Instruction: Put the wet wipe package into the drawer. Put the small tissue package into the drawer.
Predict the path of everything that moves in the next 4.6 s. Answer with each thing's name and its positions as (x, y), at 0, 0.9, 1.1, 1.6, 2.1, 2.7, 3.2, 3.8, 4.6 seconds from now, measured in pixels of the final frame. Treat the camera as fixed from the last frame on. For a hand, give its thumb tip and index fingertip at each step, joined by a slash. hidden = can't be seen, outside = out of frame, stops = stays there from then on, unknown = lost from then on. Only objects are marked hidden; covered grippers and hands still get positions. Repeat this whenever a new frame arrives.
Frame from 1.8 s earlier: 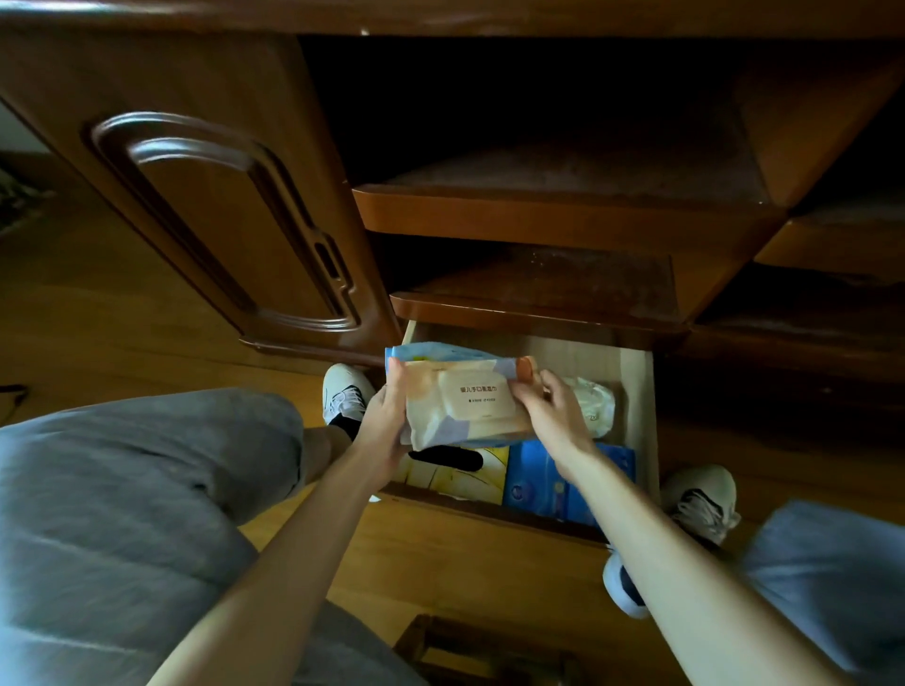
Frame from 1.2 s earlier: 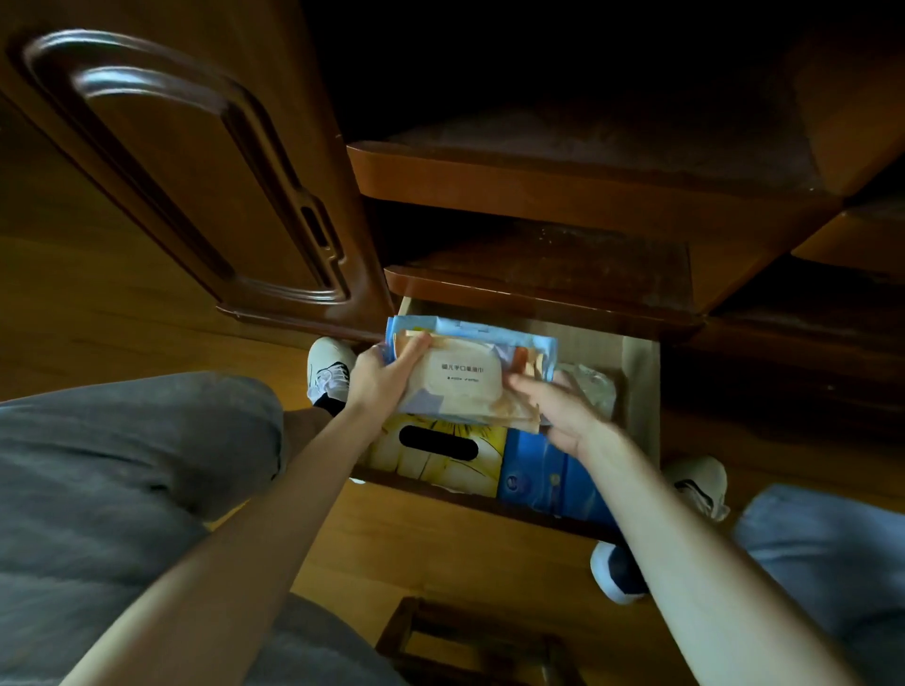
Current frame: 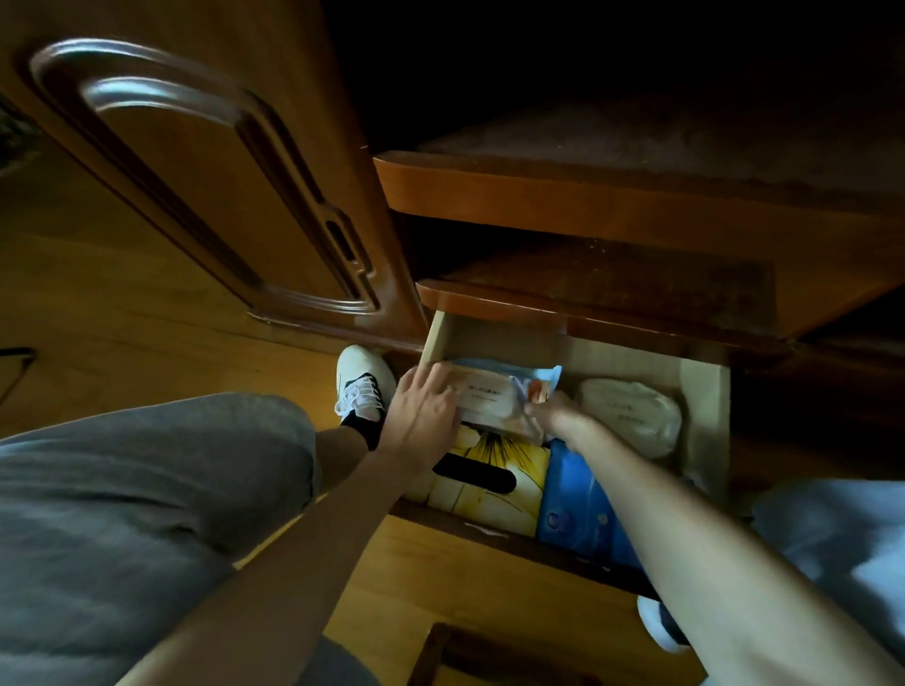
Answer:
beige and light blue wet wipe packs: (488, 397) (567, 369) (568, 365) (568, 363) (569, 365) (570, 386) (571, 446) stops
left hand: (454, 405)/(460, 386) (501, 427)/(512, 369) (497, 427)/(515, 369) (503, 425)/(517, 363) (501, 432)/(514, 358) (507, 396)/(506, 379) (523, 418)/(524, 386) (539, 408)/(544, 368) outside
right hand: (526, 405)/(524, 410) (556, 423)/(558, 425) (556, 428)/(561, 432) (569, 426)/(569, 425) (570, 410)/(573, 412) (564, 420)/(570, 420) (611, 420)/(616, 377) (629, 450)/(634, 404) outside

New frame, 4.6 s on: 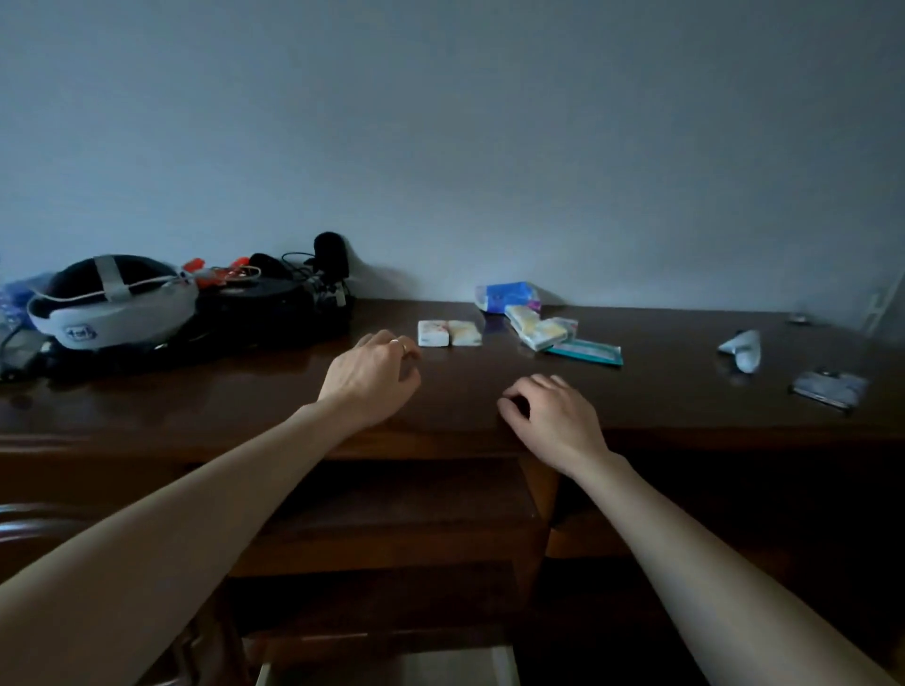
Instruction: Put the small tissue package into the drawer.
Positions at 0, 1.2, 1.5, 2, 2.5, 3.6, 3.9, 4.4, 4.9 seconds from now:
small white and peach tissue pack: (433, 334) (467, 357) (434, 370) (370, 674) outside outside outside outside outside
small white and yellow tissue pack: (464, 334) (514, 358) (491, 397) (407, 671) outside outside outside outside outside
left hand: (414, 368)/(417, 354) (475, 361)/(471, 344) (438, 357)/(434, 386) (373, 679)/outside outside outside outside outside outside
right hand: (502, 400)/(506, 399) (507, 368)/(519, 358) (474, 420)/(493, 365) outside/(407, 642) outside outside outside outside/(454, 668) (462, 685)/(462, 680)

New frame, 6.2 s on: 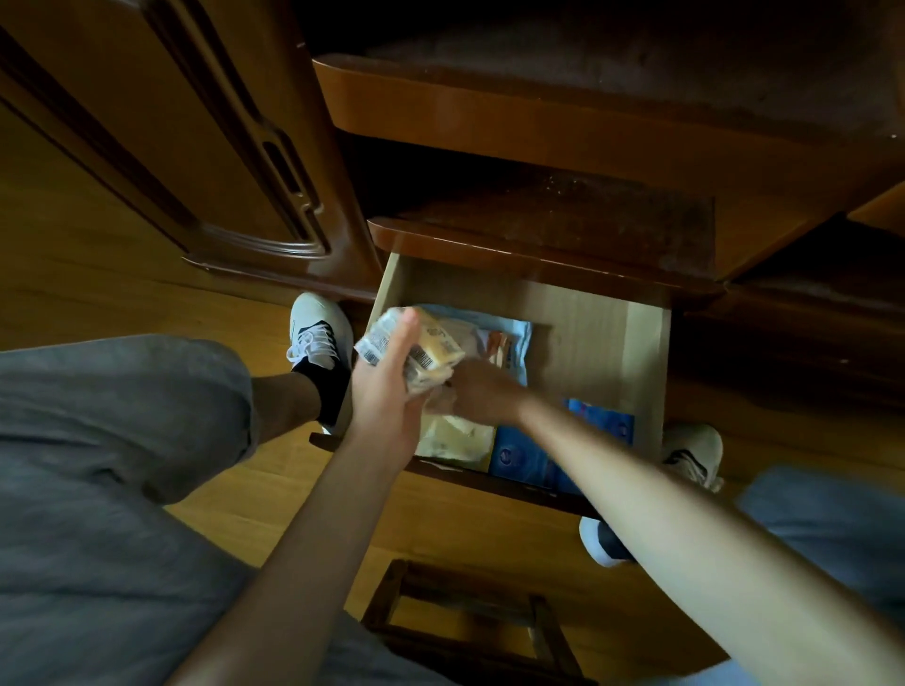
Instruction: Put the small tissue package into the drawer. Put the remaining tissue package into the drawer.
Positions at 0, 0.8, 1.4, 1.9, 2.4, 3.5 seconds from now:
cream soft wipe pack: (452, 436) (411, 414) stops
small white and peach tissue pack: (393, 347) (520, 390) hidden hidden hidden hidden
small white and yellow tissue pack: (430, 354) (550, 408) (603, 383) (601, 386) hidden (669, 471)
left hand: (421, 320)/(422, 326) (487, 341)/(533, 360) (490, 393)/(489, 376) (477, 440)/(481, 397) (483, 448)/(482, 397) (567, 331)/(572, 286)
right hand: (431, 406)/(429, 387) (526, 397)/(513, 348) (595, 368)/(611, 365) (594, 376)/(596, 347) (592, 381)/(595, 371) (744, 290)/(709, 268)

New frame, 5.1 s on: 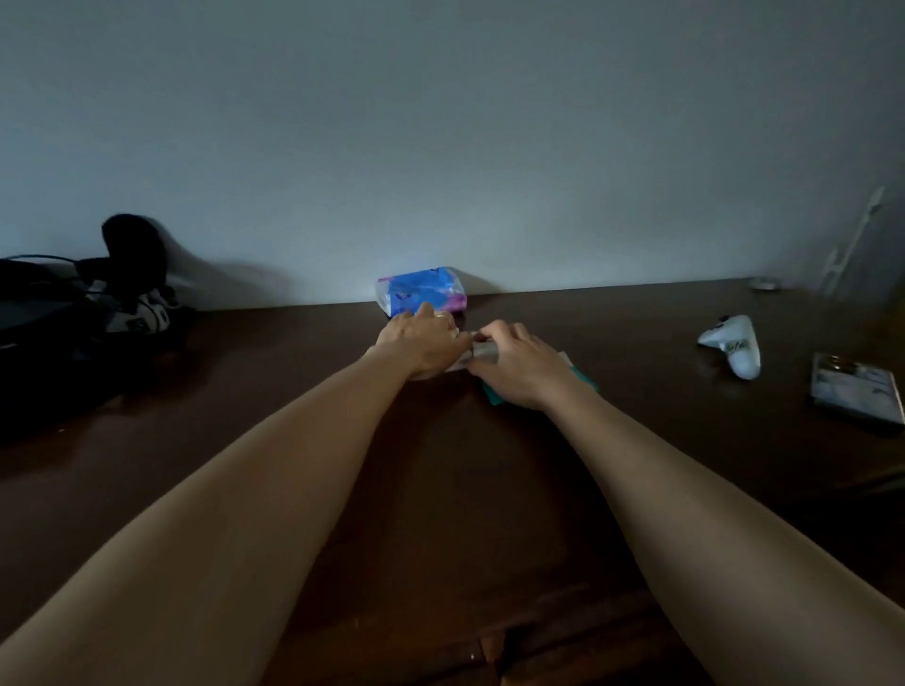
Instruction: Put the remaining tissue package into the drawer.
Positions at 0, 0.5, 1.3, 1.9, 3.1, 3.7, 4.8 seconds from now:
pale yellow pocket tissue packs: hidden (303, 434) (229, 474) hidden (238, 635) outside outside
white cartoon-print pocket tissue pack: (481, 351) (355, 487) (323, 500) (330, 472) (282, 636) outside outside
flat teal and white wipe pack: (568, 376) (568, 376) (568, 376) (568, 376) (417, 523) outside outside
left hand: (458, 334)/(442, 336) (300, 475)/(295, 458) (194, 483)/(155, 474) (278, 451)/(303, 401) (297, 673)/(241, 541) outside outside
right hand: (468, 359)/(480, 340) (343, 544)/(352, 432) (330, 528)/(331, 459) (340, 489)/(363, 422) (393, 551)/(404, 586) outside outside

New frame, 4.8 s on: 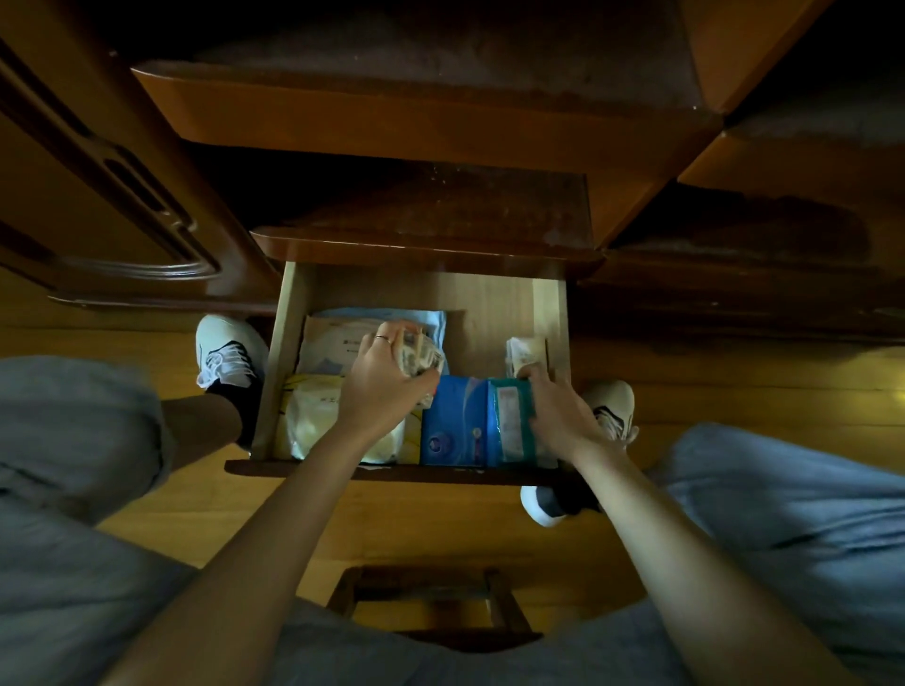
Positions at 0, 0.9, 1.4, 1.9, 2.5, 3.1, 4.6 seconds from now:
pale yellow pocket tissue packs: (410, 352) (254, 333) (249, 317) (253, 318) (268, 316) (351, 324) (429, 341)
white cartoon-print pocket tissue pack: (427, 356) (272, 327) (265, 312) (271, 314) (284, 314) (369, 326) (450, 341)
flat teal and white wipe pack: (512, 421) (352, 332) (342, 314) (348, 339) (345, 343) hidden (332, 349)
left hand: (435, 371)/(414, 331) (295, 332)/(255, 313) (290, 319)/(249, 302) (291, 320)/(249, 303) (303, 319)/(262, 300) (383, 341)/(334, 286) (427, 317)/(452, 336)
right hand: (519, 408)/(519, 374) (372, 339)/(387, 319) (371, 322)/(375, 308) (368, 342)/(364, 322) (369, 340)/(353, 302) (384, 295)/(376, 308) (421, 376)/(437, 321)

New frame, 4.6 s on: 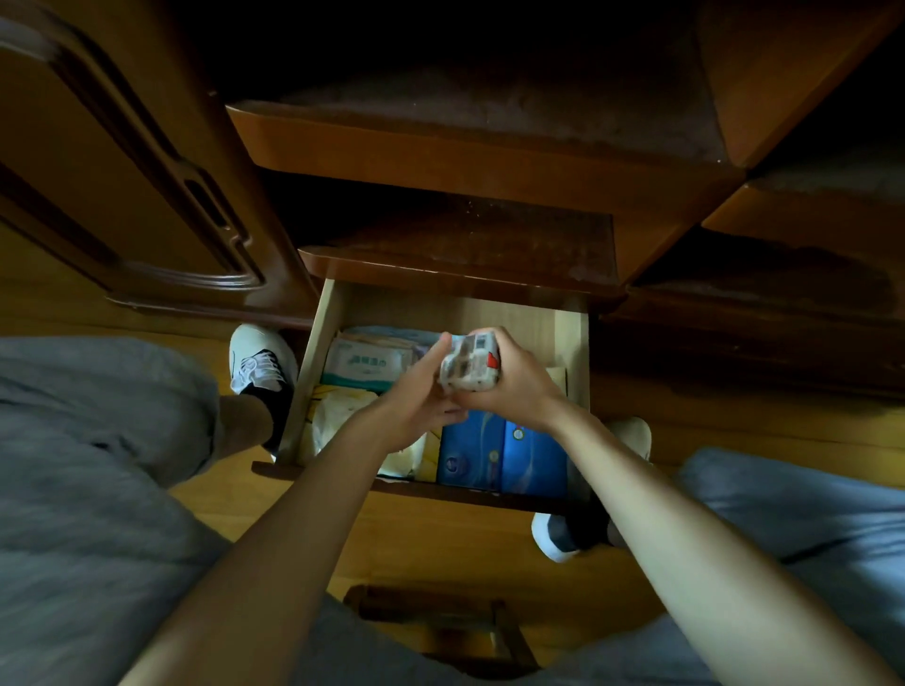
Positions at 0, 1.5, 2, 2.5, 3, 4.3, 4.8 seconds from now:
cream soft wipe pack: (353, 427) (353, 427) (375, 439) (425, 382) (483, 340) (538, 328) (538, 330)
pale yellow pocket tissue packs: (457, 362) hidden (553, 385) stops
white cartoon-print pocket tissue pack: (481, 361) (504, 380) (509, 381) (514, 383) stops
left hand: (457, 338)/(478, 359) (394, 380)/(386, 362) (344, 430)/(348, 394) (401, 366)/(385, 361) (446, 349)/(438, 344) (509, 353)/(530, 323) (555, 365)/(546, 349)
right hand: (448, 393)/(466, 343) (497, 374)/(511, 372) (458, 366)/(463, 333) (448, 380)/(458, 360) (581, 383)/(598, 376) (579, 394)/(580, 387) (582, 397)/(583, 394)

